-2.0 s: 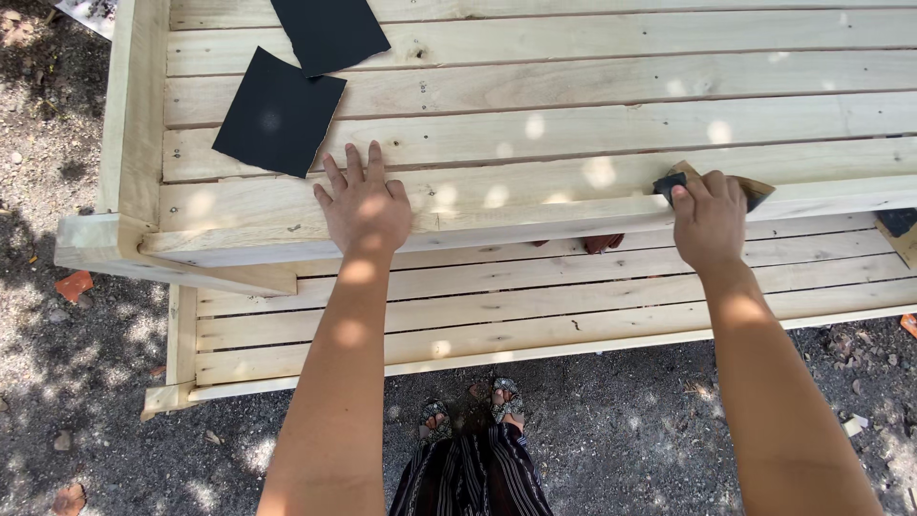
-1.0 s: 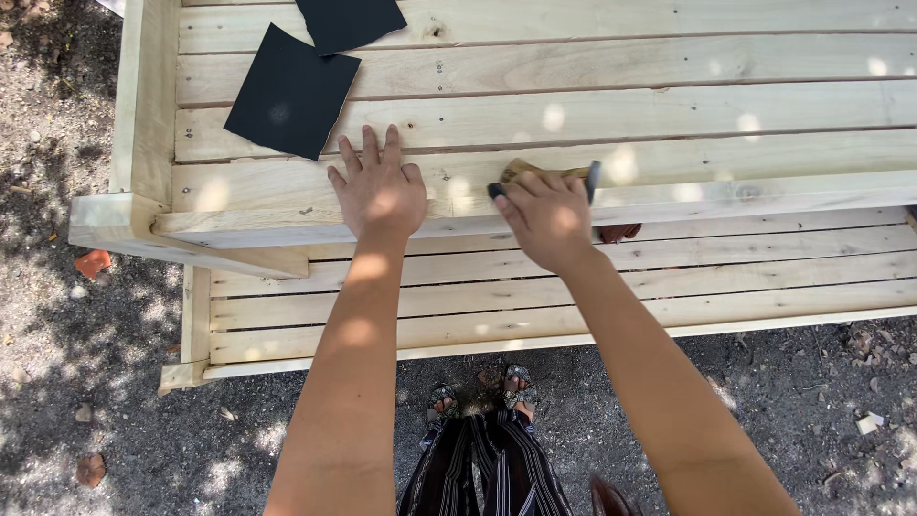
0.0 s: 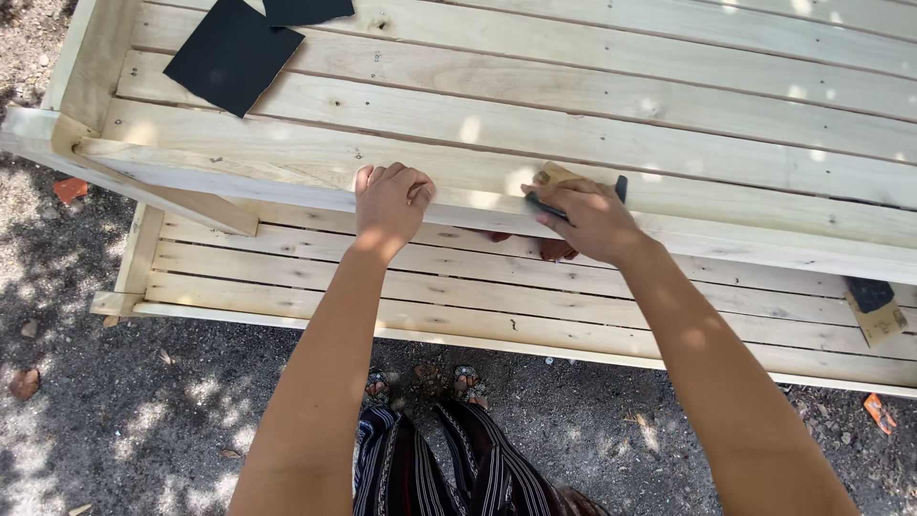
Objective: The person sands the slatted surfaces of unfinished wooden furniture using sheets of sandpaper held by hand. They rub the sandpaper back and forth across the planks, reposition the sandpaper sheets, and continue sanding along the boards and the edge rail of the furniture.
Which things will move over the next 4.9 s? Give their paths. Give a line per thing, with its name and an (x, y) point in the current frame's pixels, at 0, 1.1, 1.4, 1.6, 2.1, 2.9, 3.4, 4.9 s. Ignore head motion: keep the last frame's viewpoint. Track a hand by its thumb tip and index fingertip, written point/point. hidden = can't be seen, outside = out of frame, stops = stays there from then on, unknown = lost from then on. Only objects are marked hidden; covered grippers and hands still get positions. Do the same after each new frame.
crumpled worn sandpaper sheet: (573, 193) (457, 186) (373, 141) (360, 79) (278, 83) stops
flat black sandpaper sheet with yellow backing: (234, 54) (234, 54) (234, 54) (213, 42) (316, 7) (435, 178) (398, 174) (419, 175)
left hand: (431, 187)/(430, 191) (316, 159)/(300, 138) (310, 145)/(297, 107) (284, 123)/(264, 77) (371, 150)/(374, 101) (359, 143)/(362, 131) (362, 140)/(367, 132) (355, 137)/(370, 142)
right hand: (536, 220)/(529, 190) (413, 205)/(425, 194) (374, 158)/(389, 155) (367, 107)/(391, 105) (336, 37)/(360, 30) (454, 211)/(433, 190) (412, 198)/(394, 183) (420, 195)/(417, 191)

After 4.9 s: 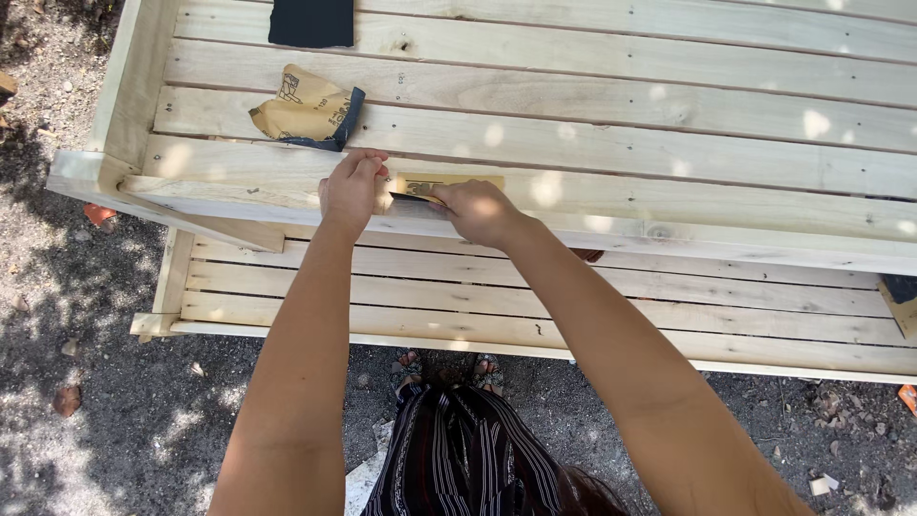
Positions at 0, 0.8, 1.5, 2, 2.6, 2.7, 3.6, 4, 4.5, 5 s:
flat black sandpaper sheet with yellow backing: (446, 191) (445, 192) (532, 197) (646, 211) (450, 200) (498, 209) (477, 203) (625, 211) (576, 219) (611, 216)
left hand: (377, 153)/(391, 156) (397, 158)/(373, 112) (452, 186)/(448, 200) (380, 166)/(383, 173) (380, 164)/(378, 162) (382, 160)/(376, 156) (384, 147)/(360, 117) (405, 157)/(383, 128) (394, 155)/(371, 125) (400, 161)/(381, 131)
right hand: (442, 205)/(438, 202) (434, 215)/(412, 201) (513, 239)/(483, 205) (640, 233)/(607, 200) (434, 231)/(396, 191) (496, 236)/(456, 197) (463, 229)/(438, 183) (596, 242)/(594, 185) (434, 238)/(416, 181) (598, 232)/(596, 175)

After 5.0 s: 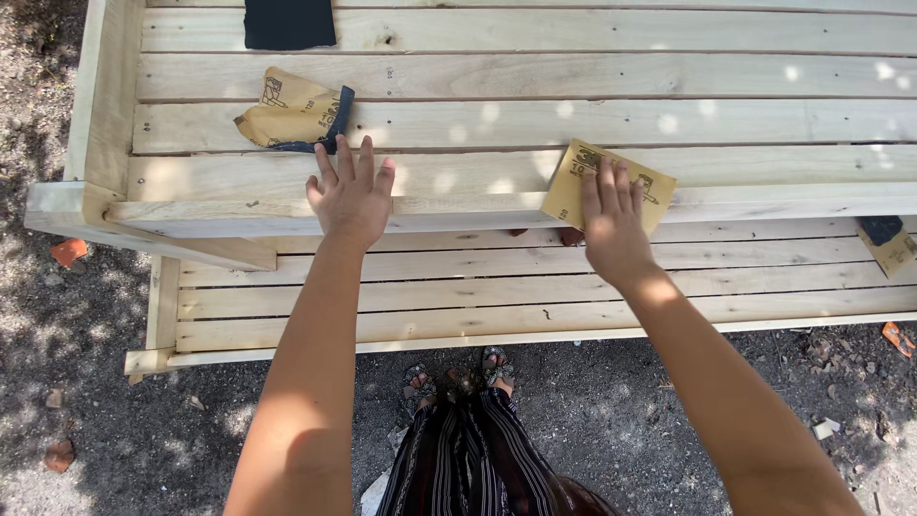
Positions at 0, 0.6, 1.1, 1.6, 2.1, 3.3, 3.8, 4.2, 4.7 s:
flat black sandpaper sheet with yellow backing: (609, 192) (682, 196) (517, 201) (468, 212) (639, 211) (479, 173) (447, 175) (456, 169) (535, 167)
left hand: (391, 161)/(367, 133) (397, 157)/(375, 128) (400, 152)/(377, 123) (410, 155)/(386, 125) (415, 158)/(393, 129) (359, 168)/(323, 143) (368, 168)/(330, 140) (379, 162)/(347, 133) (382, 158)/(351, 130)
right hand: (596, 210)/(589, 154) (648, 205)/(665, 140) (483, 197)/(476, 142) (415, 198)/(428, 144) (599, 205)/(636, 150) (471, 212)/(437, 204) (425, 210)/(392, 204) (422, 201)/(395, 193) (529, 193)/(501, 183)

